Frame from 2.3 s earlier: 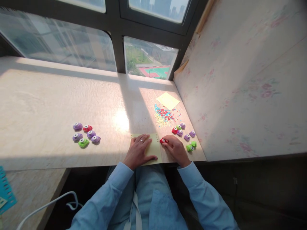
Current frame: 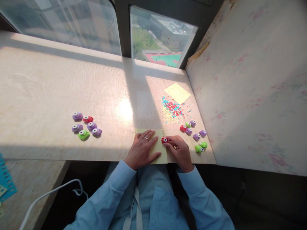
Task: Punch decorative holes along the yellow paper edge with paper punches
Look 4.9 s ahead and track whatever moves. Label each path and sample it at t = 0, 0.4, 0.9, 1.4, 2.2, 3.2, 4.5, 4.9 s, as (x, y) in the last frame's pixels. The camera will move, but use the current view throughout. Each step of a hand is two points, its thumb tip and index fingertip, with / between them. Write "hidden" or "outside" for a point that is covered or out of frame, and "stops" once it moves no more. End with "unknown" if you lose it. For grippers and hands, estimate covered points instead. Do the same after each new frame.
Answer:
right hand: (165, 142)/(165, 138) (166, 144)/(164, 141) (166, 144)/(168, 138) (165, 136)/(169, 143) (161, 136)/(168, 142) (163, 137)/(169, 138) (165, 143)/(164, 138) (164, 143)/(162, 137)

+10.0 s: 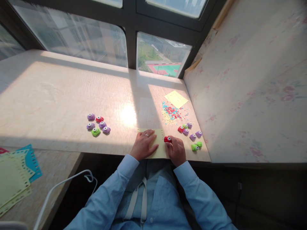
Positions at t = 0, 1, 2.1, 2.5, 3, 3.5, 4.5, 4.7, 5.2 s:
red paper punch: (168, 139) (167, 140) (171, 137) (171, 137) (173, 136) (166, 143) (159, 144) (152, 143) (133, 141)
left hand: (157, 145)/(157, 137) (156, 143)/(156, 137) (155, 142)/(155, 136) (155, 142)/(155, 136) (156, 142)/(157, 135) (156, 145)/(156, 137) (142, 156)/(145, 153) (141, 156)/(144, 151) (137, 145)/(133, 139)
right hand: (168, 142)/(166, 138) (167, 143)/(167, 138) (170, 139)/(171, 136) (170, 139)/(171, 135) (171, 138)/(173, 135) (165, 144)/(166, 141) (159, 146)/(158, 142) (151, 146)/(151, 142) (136, 146)/(134, 140)

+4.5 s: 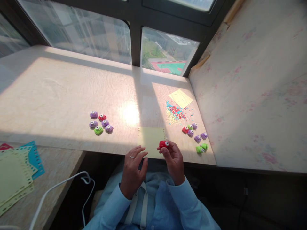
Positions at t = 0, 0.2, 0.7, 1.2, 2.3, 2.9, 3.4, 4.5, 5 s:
red paper punch: (164, 145) (156, 144) (137, 142) (129, 135) (133, 137) stops
left hand: (146, 157)/(149, 153) (144, 157)/(147, 152) (141, 146)/(137, 139) (130, 138)/(130, 132) (134, 140)/(133, 133) (138, 142)/(133, 133) stops
right hand: (163, 147)/(163, 143) (155, 147)/(155, 143) (140, 147)/(138, 140) (153, 151)/(150, 146) (168, 148)/(170, 142) (167, 143)/(168, 138) (165, 144)/(167, 137) (165, 132)/(164, 132) (166, 131)/(165, 135)

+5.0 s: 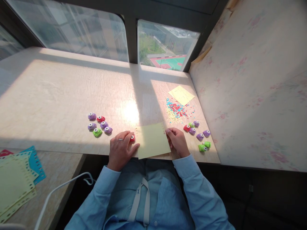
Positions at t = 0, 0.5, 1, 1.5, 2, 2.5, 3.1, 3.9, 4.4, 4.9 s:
right hand: (166, 130)/(166, 134) (172, 124)/(172, 123) (171, 128)/(173, 126) (169, 133)/(167, 132) (164, 134)/(163, 136) (163, 132)/(162, 134) (163, 132)/(162, 135) (163, 132)/(162, 135) (161, 132)/(159, 135) (155, 143)/(153, 135)

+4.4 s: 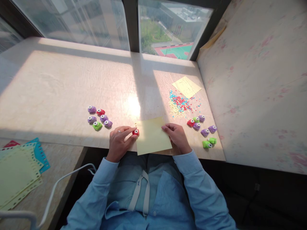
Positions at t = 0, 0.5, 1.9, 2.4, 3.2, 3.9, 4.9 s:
red paper punch: (136, 132) (138, 130) (141, 127) stops
left hand: (136, 134)/(136, 130) (138, 132)/(139, 129) (141, 128)/(142, 125) (142, 129)/(141, 124) (141, 127)/(142, 126) (139, 120)/(134, 124) (150, 122)/(134, 125)
right hand: (162, 127)/(161, 129) (156, 138)/(154, 129) (157, 134)/(154, 127) (157, 134)/(155, 127) (160, 131)/(160, 124) (171, 126)/(169, 125) (172, 126)/(169, 126)

